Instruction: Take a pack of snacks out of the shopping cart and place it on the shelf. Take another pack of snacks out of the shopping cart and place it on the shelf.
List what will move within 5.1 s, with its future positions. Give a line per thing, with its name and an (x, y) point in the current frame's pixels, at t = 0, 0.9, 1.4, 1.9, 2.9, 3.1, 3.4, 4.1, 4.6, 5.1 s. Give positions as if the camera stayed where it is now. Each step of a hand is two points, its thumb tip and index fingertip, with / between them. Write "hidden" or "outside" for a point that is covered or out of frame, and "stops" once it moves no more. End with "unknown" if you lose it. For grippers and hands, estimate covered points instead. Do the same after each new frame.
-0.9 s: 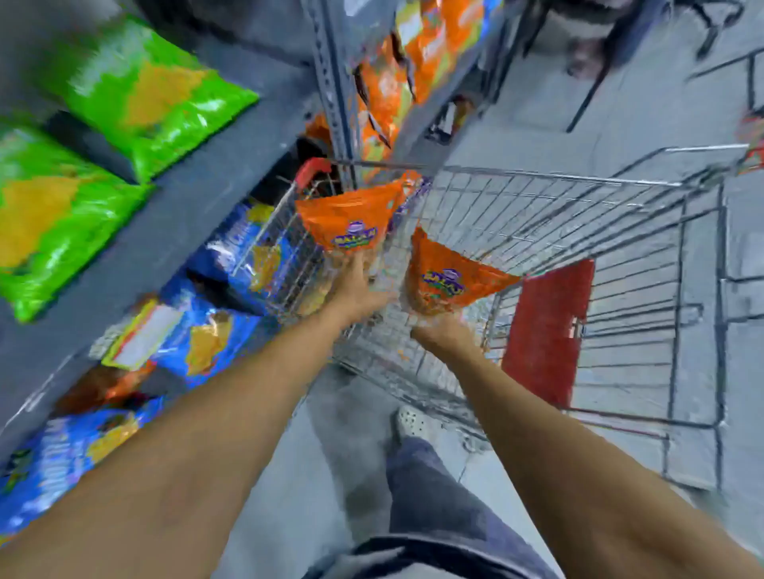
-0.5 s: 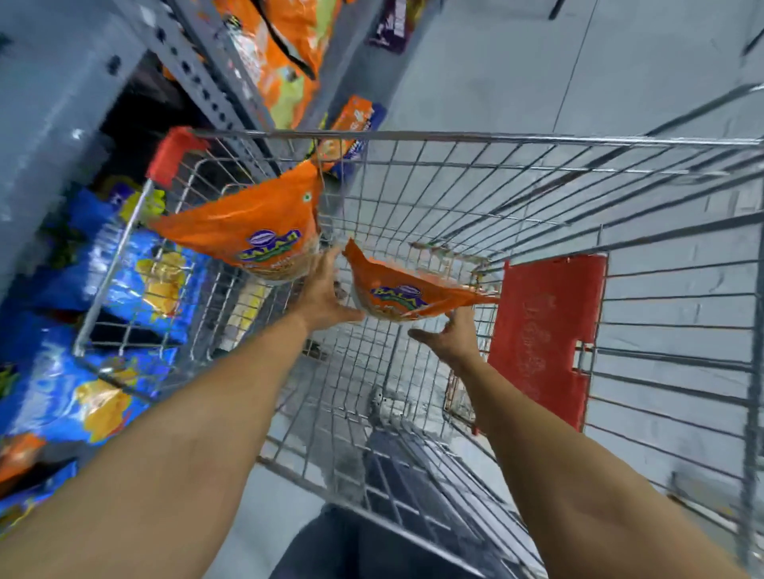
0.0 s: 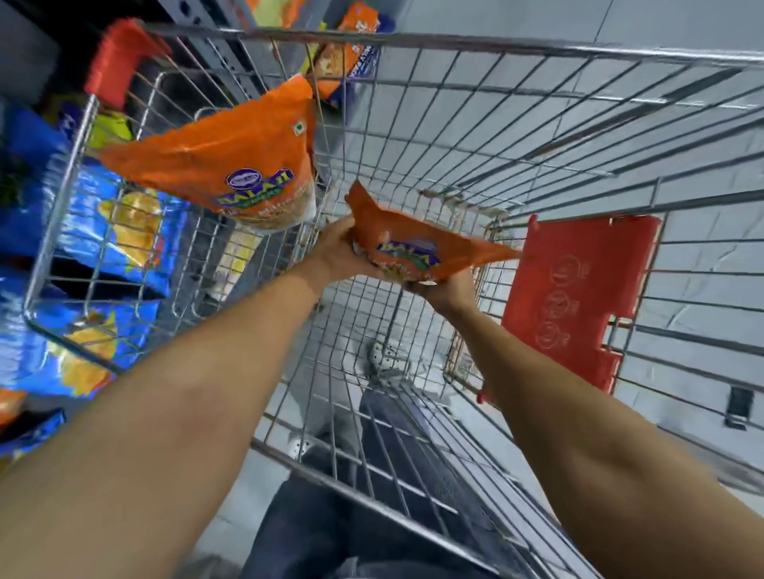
orange Balaji Tikha Mitha Mix snack pack: (239, 167) (239, 167) (239, 167) (239, 167) (239, 167) (239, 167) (239, 167) (253, 174) (261, 191) hidden

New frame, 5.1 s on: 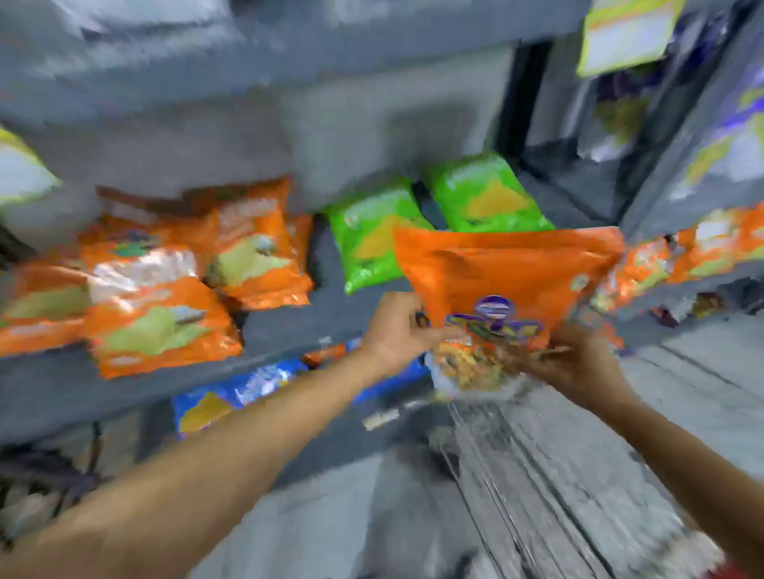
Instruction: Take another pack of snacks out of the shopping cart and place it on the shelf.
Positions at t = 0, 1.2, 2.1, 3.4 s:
orange Balaji Tikha Mitha Mix snack pack: (493, 308) outside outside outside
left hand: (463, 338)/(442, 331) outside outside outside
right hand: (505, 357)/(519, 353) outside outside outside

